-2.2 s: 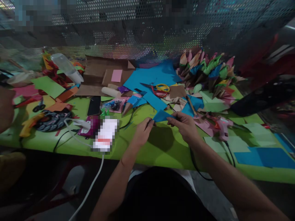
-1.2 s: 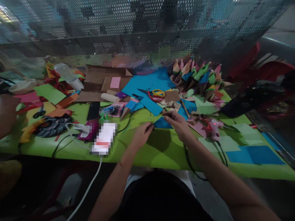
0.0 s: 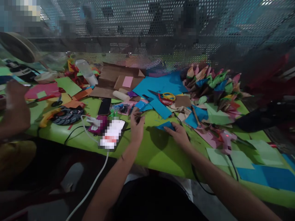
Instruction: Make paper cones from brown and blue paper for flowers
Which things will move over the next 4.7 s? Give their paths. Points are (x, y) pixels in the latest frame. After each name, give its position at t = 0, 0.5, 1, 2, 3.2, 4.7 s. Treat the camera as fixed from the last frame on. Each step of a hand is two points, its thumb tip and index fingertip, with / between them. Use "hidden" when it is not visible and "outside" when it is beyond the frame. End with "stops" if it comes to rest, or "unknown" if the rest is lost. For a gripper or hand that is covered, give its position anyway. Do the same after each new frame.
small folded blue paper triangle: (166, 126) (170, 129) (170, 135) (169, 137) (170, 138) (157, 137)
left hand: (145, 114)/(141, 114) (149, 117)/(147, 121) (156, 130)/(156, 128) (155, 149)/(157, 147) (158, 147)/(159, 145) (148, 136)/(148, 139)
right hand: (163, 127)/(168, 130) (165, 128)/(171, 133) (167, 131)/(171, 135) (167, 133)/(169, 137) (166, 134)/(169, 138) (160, 131)/(162, 131)

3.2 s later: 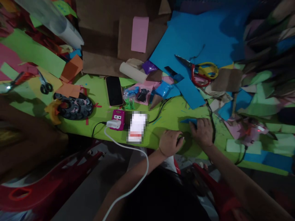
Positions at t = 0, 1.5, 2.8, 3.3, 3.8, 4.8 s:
small folded blue paper triangle: (190, 122) (180, 124) (178, 124) (176, 124) (173, 123) (162, 112)
left hand: (182, 138)/(182, 134) (172, 127)/(172, 131) (170, 141)/(173, 130) (170, 142)/(173, 130) (168, 147)/(171, 136) (170, 131)/(168, 119)
right hand: (189, 122)/(191, 124) (188, 128)/(187, 123) (181, 131)/(176, 125) (180, 137)/(174, 127) (176, 135)/(172, 125) (190, 102)/(191, 98)

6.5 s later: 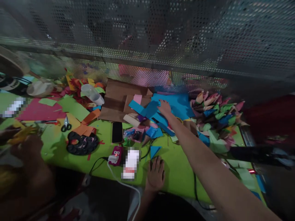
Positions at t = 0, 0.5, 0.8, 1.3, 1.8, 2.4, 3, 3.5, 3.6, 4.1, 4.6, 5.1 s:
small folded blue paper triangle: (154, 150) (154, 150) (154, 150) (163, 140) stops
blue paper sheet: (159, 103) (158, 100) (184, 105) (177, 141) (172, 168) (169, 169) (168, 168) (167, 166) stops
left hand: (164, 172)/(163, 160) (164, 171)/(164, 160) (161, 170)/(162, 160) (166, 156)/(163, 146) (159, 168)/(159, 168) (161, 183)/(157, 169) (167, 187)/(168, 182) (168, 173)/(164, 176) (167, 173)/(164, 176) (166, 170)/(162, 171) (165, 169)/(161, 170) (164, 169)/(161, 169)
right hand: (155, 105)/(157, 101) (162, 98)/(163, 98) (192, 110)/(197, 114) unknown

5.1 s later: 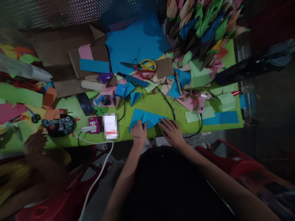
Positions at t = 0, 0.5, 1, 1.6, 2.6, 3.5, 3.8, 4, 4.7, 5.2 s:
blue paper sheet: (147, 119) (146, 119) (146, 119) (146, 119) (145, 121) (146, 121) (146, 120) (145, 121) (145, 120) (145, 127)
left hand: (144, 123)/(142, 124) (144, 123)/(143, 125) (144, 123)/(142, 124) (147, 127)/(146, 121) (160, 137)/(157, 125) (155, 140)/(151, 128) (150, 142)/(146, 132) (149, 142)/(146, 132) (142, 138)/(141, 130) (145, 135)/(141, 133)
right hand: (162, 131)/(157, 122) (162, 131)/(157, 123) (162, 131)/(157, 123) (162, 131)/(157, 123) (163, 131)/(157, 123) (164, 131)/(158, 123) (162, 132)/(157, 123) (161, 134)/(156, 124) (163, 131)/(159, 128) (153, 145)/(150, 141)

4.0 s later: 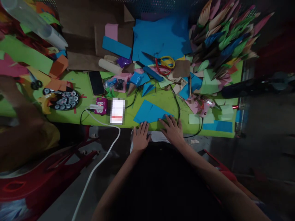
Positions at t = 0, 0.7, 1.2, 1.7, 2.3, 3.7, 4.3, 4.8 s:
blue paper sheet: (151, 113) (151, 112) (150, 119) (154, 121) (153, 114) (153, 116) (152, 117) (150, 118)
left hand: (149, 134)/(148, 124) (145, 128)/(145, 120) (149, 126)/(145, 123) (150, 115)/(154, 112) (144, 122)/(150, 118) (145, 122)/(148, 117) (147, 124)/(150, 117) (144, 117)/(144, 111)
right hand: (163, 128)/(160, 118) (166, 126)/(162, 123) (155, 136)/(152, 133) (161, 114)/(159, 110) (169, 119)/(161, 114) (170, 119)/(163, 117) (146, 113)/(141, 106) (149, 112)/(147, 103)

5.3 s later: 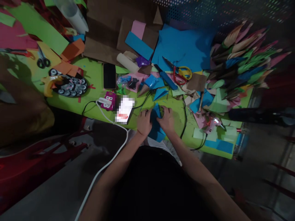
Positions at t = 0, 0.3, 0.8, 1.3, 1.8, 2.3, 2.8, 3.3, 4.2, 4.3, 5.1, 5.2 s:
blue paper sheet: (156, 125) (155, 127) (157, 127) (159, 129) (160, 130) (161, 132) (154, 124) (155, 122) (156, 121) stops
left hand: (150, 119)/(151, 109) (152, 116)/(151, 109) (155, 119)/(156, 122) (157, 120)/(158, 123) (158, 120)/(158, 124) (160, 120)/(160, 124) (146, 112)/(145, 111) (146, 125)/(153, 122) (144, 122)/(151, 124) (144, 123)/(151, 124) (145, 128)/(153, 123) (145, 127)/(153, 123)
right hand: (159, 117)/(160, 107) (156, 118)/(158, 112) (157, 115)/(160, 115) (162, 113)/(161, 114) (164, 112)/(163, 113) (167, 110)/(165, 112) (162, 119)/(160, 114) (170, 123)/(165, 120) (169, 133)/(164, 130) (168, 133)/(164, 130) (171, 127)/(166, 126) (171, 129)/(165, 126)

